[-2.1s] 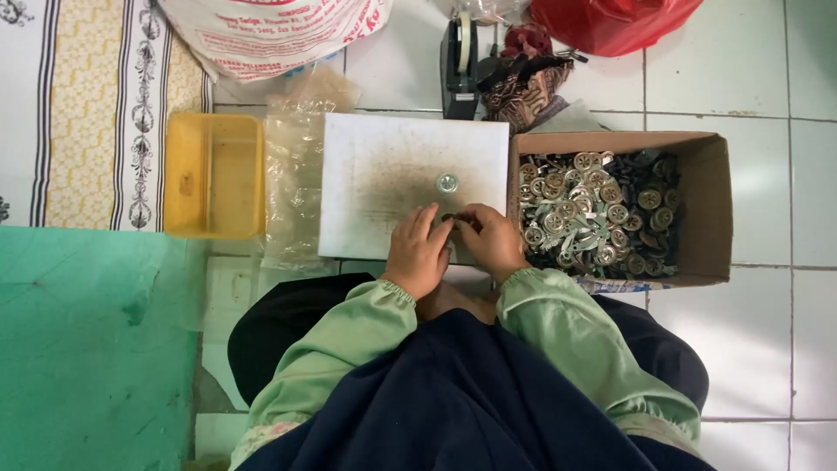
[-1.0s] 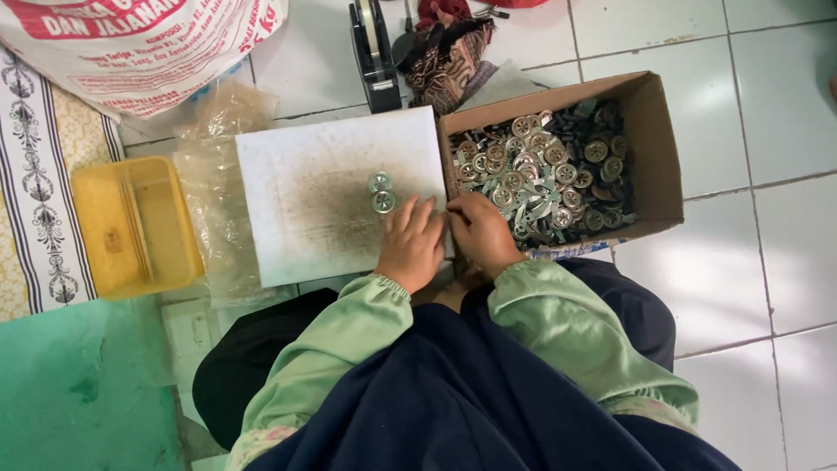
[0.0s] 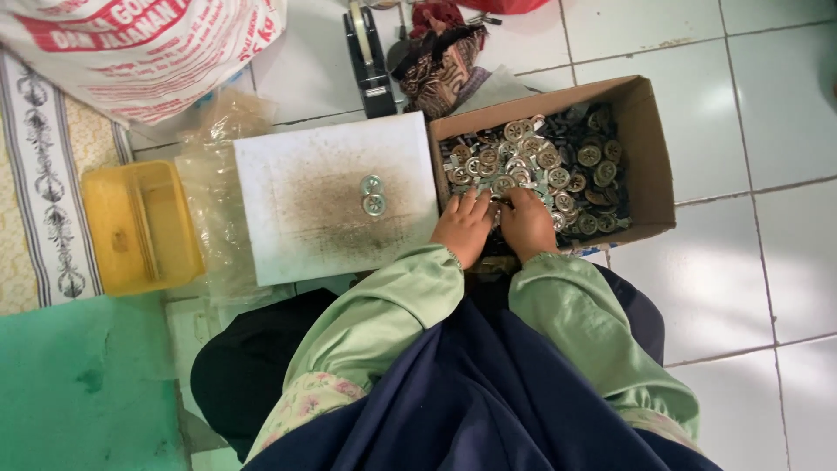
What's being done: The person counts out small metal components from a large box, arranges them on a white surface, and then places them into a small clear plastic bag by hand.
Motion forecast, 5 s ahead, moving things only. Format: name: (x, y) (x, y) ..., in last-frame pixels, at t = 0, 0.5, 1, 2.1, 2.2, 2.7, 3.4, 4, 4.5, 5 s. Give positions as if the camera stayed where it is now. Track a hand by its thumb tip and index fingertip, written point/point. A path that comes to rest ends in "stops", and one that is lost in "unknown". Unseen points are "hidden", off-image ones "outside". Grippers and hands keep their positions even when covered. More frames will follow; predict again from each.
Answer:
round silver metal component: (498, 201) (393, 237) (380, 212) stops
round silver metal component: hidden hidden hidden hidden hidden (499, 204) (384, 234) (383, 226) stops
left hand: (480, 225)/(490, 207) (392, 275)/(390, 246) (375, 244)/(375, 217) (473, 228)/(485, 212) (476, 228)/(488, 210) (478, 231)/(490, 210) (385, 268)/(381, 243) (388, 263)/(381, 229) (470, 249)/(472, 233) (465, 238)/(463, 226)
right hand: (505, 206)/(506, 196) (405, 238)/(405, 226) (389, 213)/(390, 200) (496, 211)/(503, 191) (495, 211)/(500, 192) (504, 206)/(504, 195) (395, 236)/(392, 225) (389, 228)/(391, 225) (484, 220)/(484, 209) (482, 223)/(487, 210)

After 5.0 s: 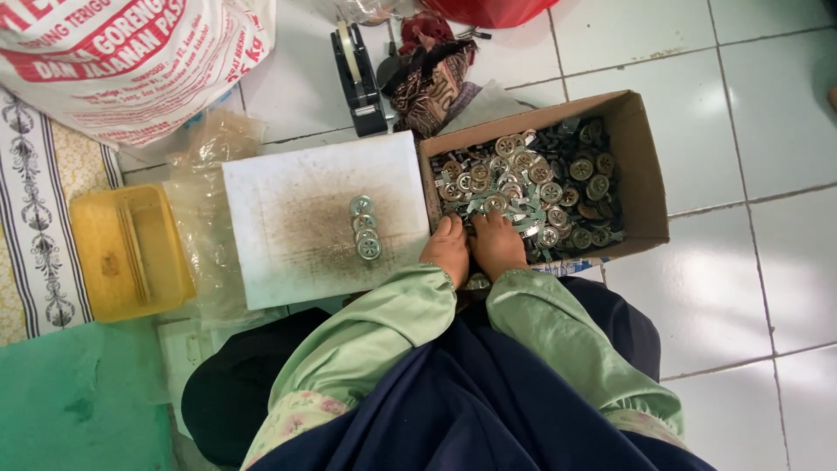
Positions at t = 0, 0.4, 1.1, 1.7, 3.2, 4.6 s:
round silver metal component: hidden (476, 225) (376, 257) (374, 249) (372, 257) (372, 257)
left hand: (456, 255)/(454, 242) (465, 249)/(466, 235) (378, 299)/(370, 268) (374, 293)/(370, 258) (475, 243)/(486, 218) (367, 226)/(363, 207)
right hand: (473, 239)/(478, 225) (486, 230)/(486, 221) (386, 254)/(387, 241) (380, 257)/(384, 232) (498, 216)/(497, 201) (396, 209)/(399, 200)

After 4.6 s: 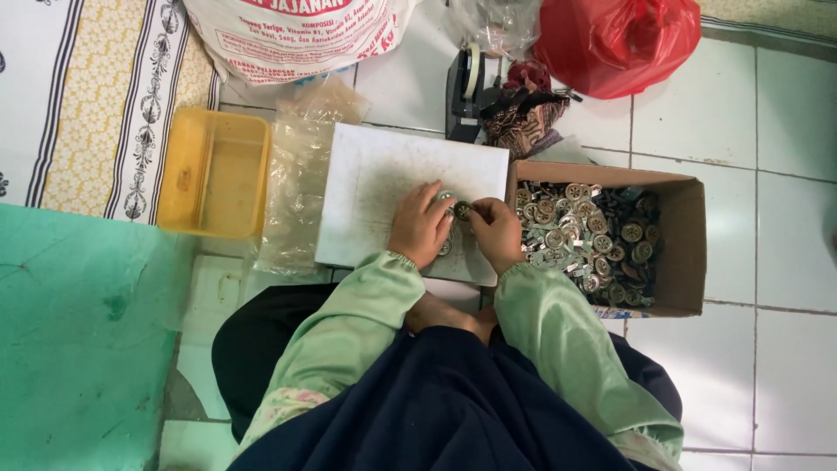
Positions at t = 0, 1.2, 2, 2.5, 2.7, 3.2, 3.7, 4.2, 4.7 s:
round silver metal component: hidden hidden hidden (565, 262) (550, 257) (466, 213) stops
left hand: (451, 216)/(453, 199) (533, 264)/(539, 256) (536, 257)/(552, 241) (531, 289)/(547, 270) (518, 294)/(533, 272) (460, 246)/(461, 223) (463, 243)/(462, 221) (520, 278)/(522, 264) (531, 283)/(534, 262)
right hand: (472, 212)/(475, 205) (543, 252)/(547, 244) (555, 246)/(562, 240) (570, 262)/(571, 257) (563, 262)/(565, 256) (477, 217)/(477, 212) (476, 214)/(476, 206) (538, 255)/(538, 246) (540, 257)/(551, 248)

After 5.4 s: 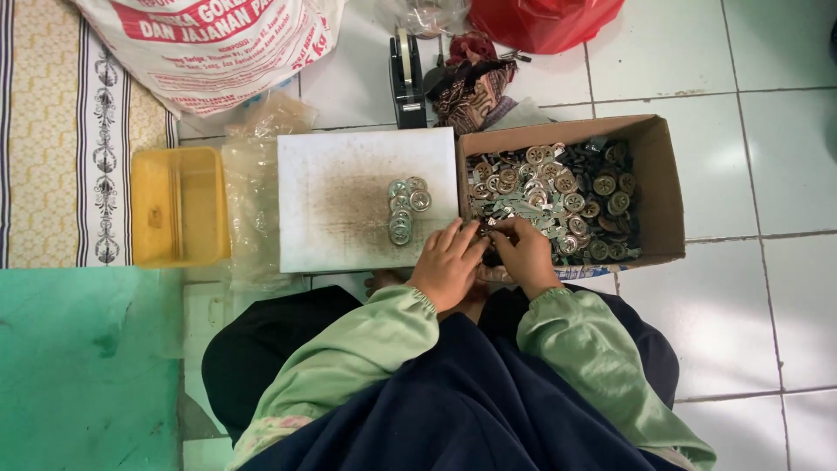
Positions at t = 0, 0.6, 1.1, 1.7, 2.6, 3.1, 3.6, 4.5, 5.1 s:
round silver metal component: (488, 225) (422, 214) stops
round silver metal component: hidden hidden hidden hidden hidden (574, 237) (441, 244) (430, 237) (422, 233)
left hand: (472, 264)/(484, 240) (424, 246)/(422, 222) (430, 252)/(429, 226) (540, 266)/(543, 250) (544, 278)/(537, 261) (530, 298)/(532, 272) (437, 279)/(434, 249) (437, 259)/(435, 232) (545, 261)/(546, 252)
right hand: (495, 235)/(497, 226) (429, 215)/(432, 208) (434, 221)/(432, 211) (573, 242)/(571, 234) (576, 247)/(574, 240) (575, 244)/(573, 227) (452, 246)/(451, 234) (437, 231)/(434, 227) (569, 236)/(582, 219)

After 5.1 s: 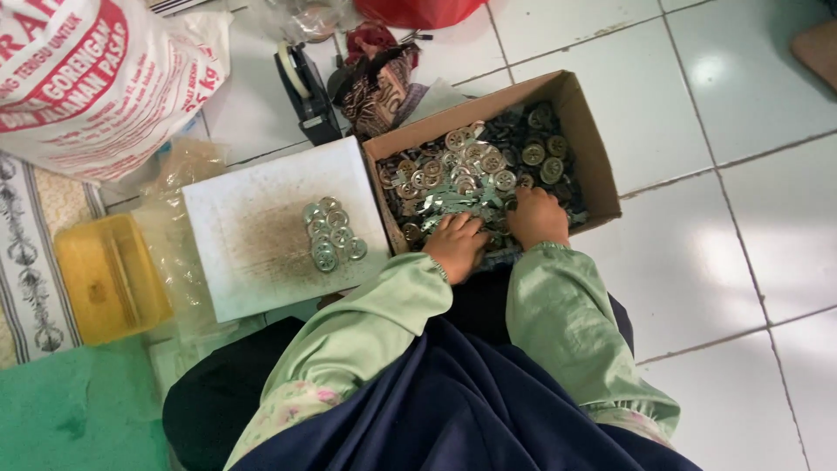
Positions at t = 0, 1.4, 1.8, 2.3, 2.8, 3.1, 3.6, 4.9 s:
round silver metal component: (354, 249) (362, 243) hidden hidden hidden (336, 253) stops
round silver metal component: hidden (364, 266) (350, 262) (349, 254) (339, 254) (334, 266) stops
left hand: (485, 249)/(485, 238) (351, 305)/(341, 279) (345, 299)/(336, 274) (345, 292)/(338, 269) (343, 290)/(336, 269) (351, 324)/(341, 303) (258, 432)/(242, 409) (205, 351)/(209, 333)
right hand: (510, 215)/(521, 193) (373, 267)/(375, 260) (359, 265)/(360, 260) (350, 257)/(351, 246) (344, 252)/(345, 243) (354, 299)/(347, 294) (299, 364)/(293, 358) (183, 230)/(177, 228)

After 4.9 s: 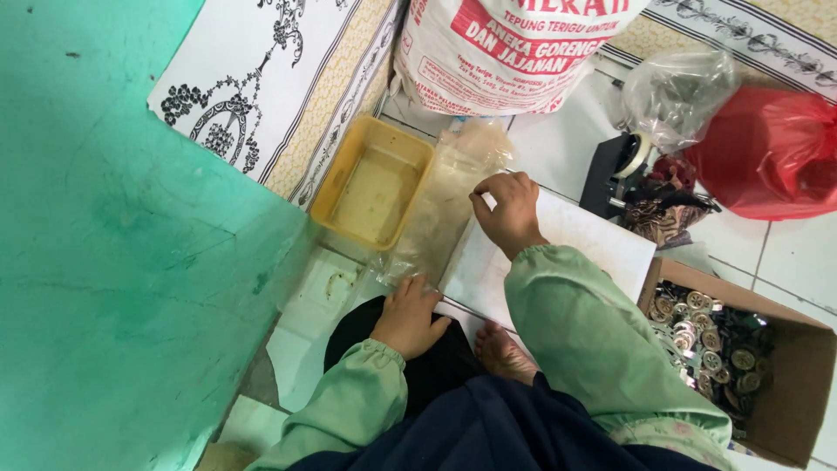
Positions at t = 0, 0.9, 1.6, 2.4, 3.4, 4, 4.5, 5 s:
round silver metal component: (590, 319) (590, 319) (590, 319) (590, 319) hidden (584, 313) (613, 422) hidden
round silver metal component: (583, 328) (583, 328) (583, 328) (581, 324) (636, 391) hidden hidden hidden
small clear plastic bag: hidden (514, 375) (552, 414) (566, 423) (599, 427) (603, 454) (589, 426) (606, 435)
left hand: (449, 317)/(440, 297) (446, 333)/(441, 333) (581, 469)/(577, 438) (567, 419)/(555, 406) (568, 411)/(601, 404) (576, 432)/(611, 427) (567, 405)/(598, 394) (573, 417)/(611, 408)
right hand: (476, 198)/(478, 195) (571, 421)/(578, 424) outside (582, 328)/(590, 310) (625, 380)/(632, 375) (581, 325)/(593, 307) (615, 420)/(620, 418) (567, 330)/(574, 309)

